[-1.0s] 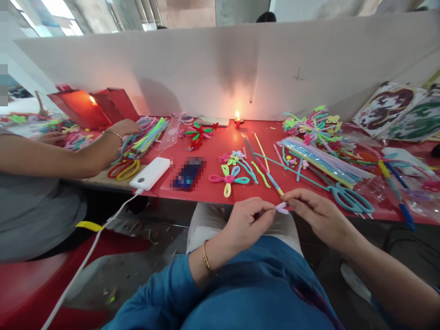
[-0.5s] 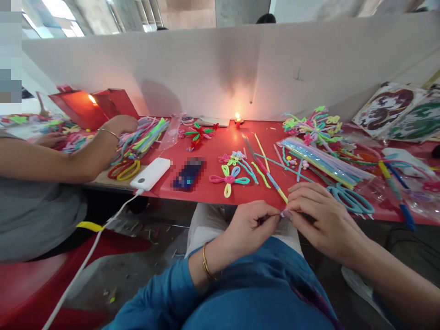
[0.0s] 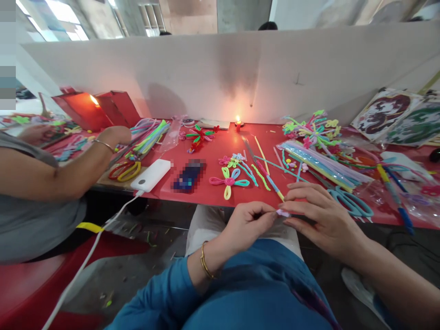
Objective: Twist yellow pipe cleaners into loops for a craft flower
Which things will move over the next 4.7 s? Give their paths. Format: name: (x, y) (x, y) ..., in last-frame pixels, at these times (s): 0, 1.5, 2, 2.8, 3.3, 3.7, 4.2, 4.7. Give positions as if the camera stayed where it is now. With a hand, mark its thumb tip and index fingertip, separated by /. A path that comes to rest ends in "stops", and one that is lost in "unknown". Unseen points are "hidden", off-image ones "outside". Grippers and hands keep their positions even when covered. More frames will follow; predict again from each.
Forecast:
lilac pipe cleaner: (283, 213) (283, 214) (286, 219) (283, 235) (283, 241) (270, 246) (264, 160) (255, 160)
left hand: (279, 214)/(279, 223) (281, 215)/(278, 226) (278, 222)/(281, 226) (280, 237)/(281, 240) (250, 232)/(251, 237) (239, 234)/(243, 237) (231, 237)/(235, 245) (227, 236)/(228, 244)
right hand: (287, 215)/(280, 209) (293, 216)/(286, 213) (286, 212)/(293, 228) (285, 232)/(293, 246) (316, 244)/(327, 260) (302, 259)/(305, 272) (279, 173)/(276, 176) (270, 169)/(268, 172)

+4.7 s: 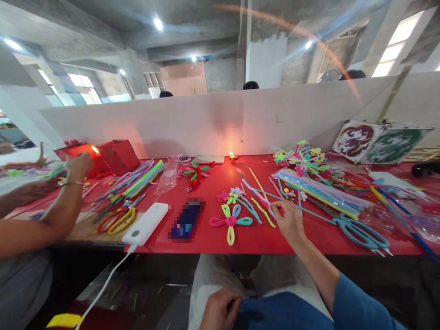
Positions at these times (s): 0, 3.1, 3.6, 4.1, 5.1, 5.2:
clear bag of pastel pipe cleaners: (320, 192) (305, 184) stops
left hand: (239, 296)/(242, 309) (242, 274)/(240, 285) unknown
right hand: (273, 205)/(272, 208) (342, 198)/(338, 205) (335, 205)/(335, 206) (337, 210)/(332, 212) (332, 209)/(334, 211) (332, 209)/(334, 210)

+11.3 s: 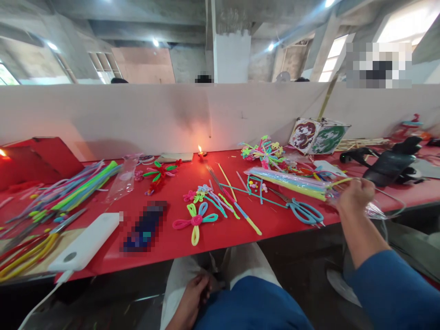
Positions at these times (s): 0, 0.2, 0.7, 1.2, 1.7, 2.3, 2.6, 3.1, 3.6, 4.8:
long yellow pipe cleaner: (329, 186) (337, 177) (363, 149) (310, 171) (233, 219) (241, 222) (257, 240) (255, 238) (231, 228) (211, 269)
clear bag of pastel pipe cleaners: (289, 182) (287, 183) (283, 189) stops
left hand: (209, 274)/(209, 286) (210, 274)/(209, 286) (210, 274)/(209, 286) (210, 276)/(209, 287) (210, 277)/(210, 290) (214, 271)/(218, 276) (233, 244)/(239, 228) (229, 243)/(234, 245) (210, 226)/(216, 227) (194, 221)/(198, 222)

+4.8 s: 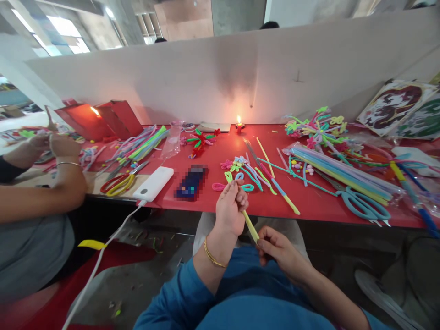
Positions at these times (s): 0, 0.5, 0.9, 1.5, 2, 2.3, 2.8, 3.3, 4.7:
long yellow pipe cleaner: (250, 225) (258, 221) (258, 227) (257, 232) (256, 232) (256, 232) (252, 236) (248, 220) (274, 238)
left hand: (238, 181)/(242, 184) (247, 194)/(262, 190) (251, 198)/(259, 201) (249, 201)/(254, 207) (248, 201)/(251, 207) (247, 199)/(249, 206) (248, 201)/(248, 213) (235, 191)/(237, 197) (271, 224)/(270, 224)
right hand: (255, 238)/(261, 245) (267, 246)/(269, 249) (263, 251)/(266, 254) (263, 258)/(264, 260) (264, 259)/(265, 261) (264, 259)/(266, 261) (261, 259)/(261, 260) (259, 241)/(260, 250) (281, 233)/(272, 225)

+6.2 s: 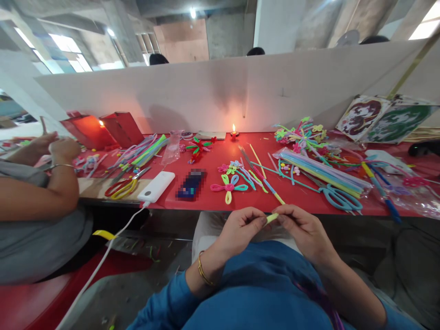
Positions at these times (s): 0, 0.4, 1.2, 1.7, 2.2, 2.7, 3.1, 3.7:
long yellow pipe cleaner: (272, 218) (265, 235) (264, 238) (274, 223) (272, 222) (265, 240) (269, 244) (270, 237)
left hand: (269, 219)/(269, 225) (274, 223)/(272, 229) (274, 229)/(274, 232) (266, 226)/(272, 229) (264, 225)/(271, 226) (266, 224)/(272, 228) (273, 231)/(277, 235) (273, 227)/(272, 231)
right hand: (277, 215)/(271, 217) (279, 219)/(275, 222) (277, 224)/(277, 228) (274, 222)/(276, 227) (271, 224)/(273, 224) (272, 223)/(276, 229) (274, 227)/(272, 224) (274, 222)/(274, 225)

